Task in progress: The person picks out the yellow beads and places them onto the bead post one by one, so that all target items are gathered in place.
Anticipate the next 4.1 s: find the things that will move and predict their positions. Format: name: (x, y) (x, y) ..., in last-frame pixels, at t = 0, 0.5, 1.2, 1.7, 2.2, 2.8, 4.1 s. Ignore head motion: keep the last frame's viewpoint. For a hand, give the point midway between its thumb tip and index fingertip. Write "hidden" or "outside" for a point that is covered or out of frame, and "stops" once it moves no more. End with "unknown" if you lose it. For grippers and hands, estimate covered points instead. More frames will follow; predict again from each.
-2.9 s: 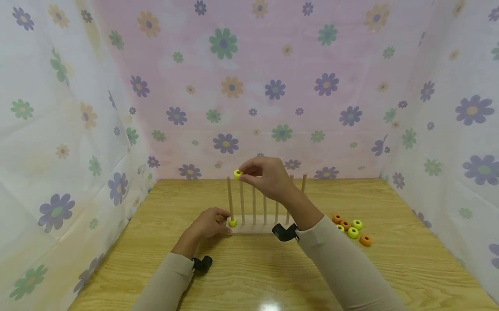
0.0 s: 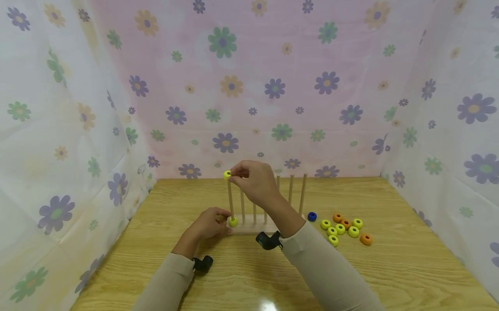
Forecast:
yellow bead: (227, 175) (229, 187) (233, 217) stops
right hand: (233, 178) (234, 177) (240, 179) (249, 186) (273, 201) (288, 202) (354, 203)

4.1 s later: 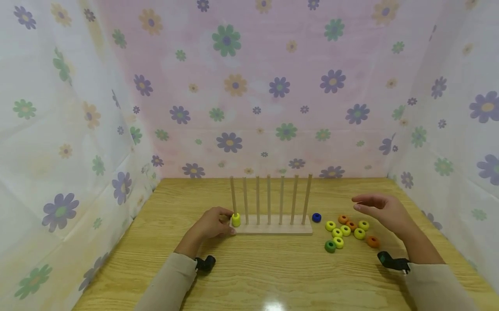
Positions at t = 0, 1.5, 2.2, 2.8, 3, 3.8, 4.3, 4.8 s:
yellow bead: (363, 225) (363, 225) (364, 226) (364, 225) (364, 224) (365, 217) (364, 207) (356, 198)
right hand: (360, 204) (371, 225) (371, 225) (370, 224) (369, 223) (370, 218) (370, 208) (362, 198)

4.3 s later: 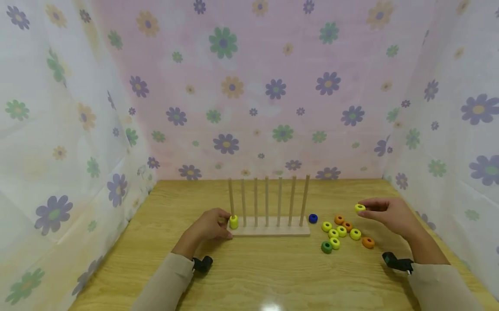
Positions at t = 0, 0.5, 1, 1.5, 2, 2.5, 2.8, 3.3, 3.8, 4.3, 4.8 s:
yellow bead: (359, 208) (352, 199) (345, 192) (336, 184) (332, 179) (324, 175) (321, 174) (314, 171) (304, 172) (297, 171) (285, 172)
right hand: (365, 209) (357, 199) (351, 193) (343, 187) (338, 182) (330, 177) (326, 175) (320, 173) (311, 173) (303, 173) (292, 174)

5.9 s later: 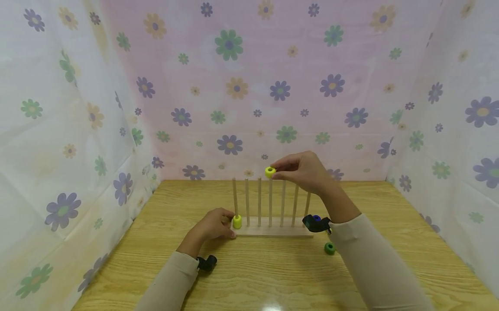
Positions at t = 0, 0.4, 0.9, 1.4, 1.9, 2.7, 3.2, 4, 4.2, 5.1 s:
yellow bead: (270, 172) (263, 173) (254, 172) (248, 173) (239, 175) (235, 177) (234, 176) (234, 175) (234, 176) (237, 214)
right hand: (276, 174) (269, 175) (261, 174) (254, 175) (245, 177) (241, 178) stops

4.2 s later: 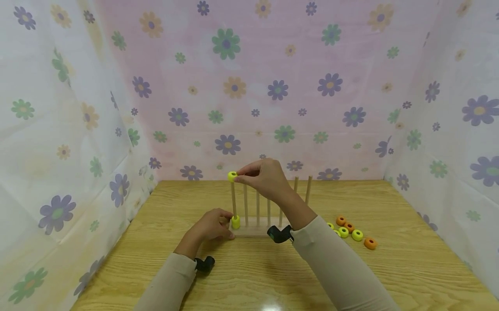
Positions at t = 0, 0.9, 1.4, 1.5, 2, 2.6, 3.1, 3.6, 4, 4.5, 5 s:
yellow bead: (232, 176) (235, 215) stops
right hand: (239, 178) (240, 180) (243, 179) (244, 178) (254, 179) (276, 188) (288, 197) (305, 203) (317, 205) (338, 205) (348, 212)

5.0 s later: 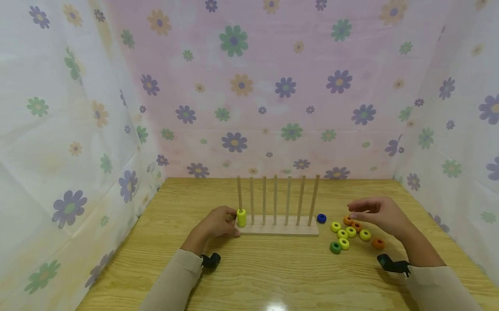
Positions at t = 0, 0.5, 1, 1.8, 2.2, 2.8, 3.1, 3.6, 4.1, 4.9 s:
yellow bead: (365, 235) (365, 235) (365, 235) (365, 235) (365, 235) (366, 234) (365, 233) (365, 229) (364, 225) (357, 213)
right hand: (356, 212) (366, 221) (370, 227) (370, 233) (370, 234) (371, 233) (370, 232) (369, 228) (368, 224) (361, 215)

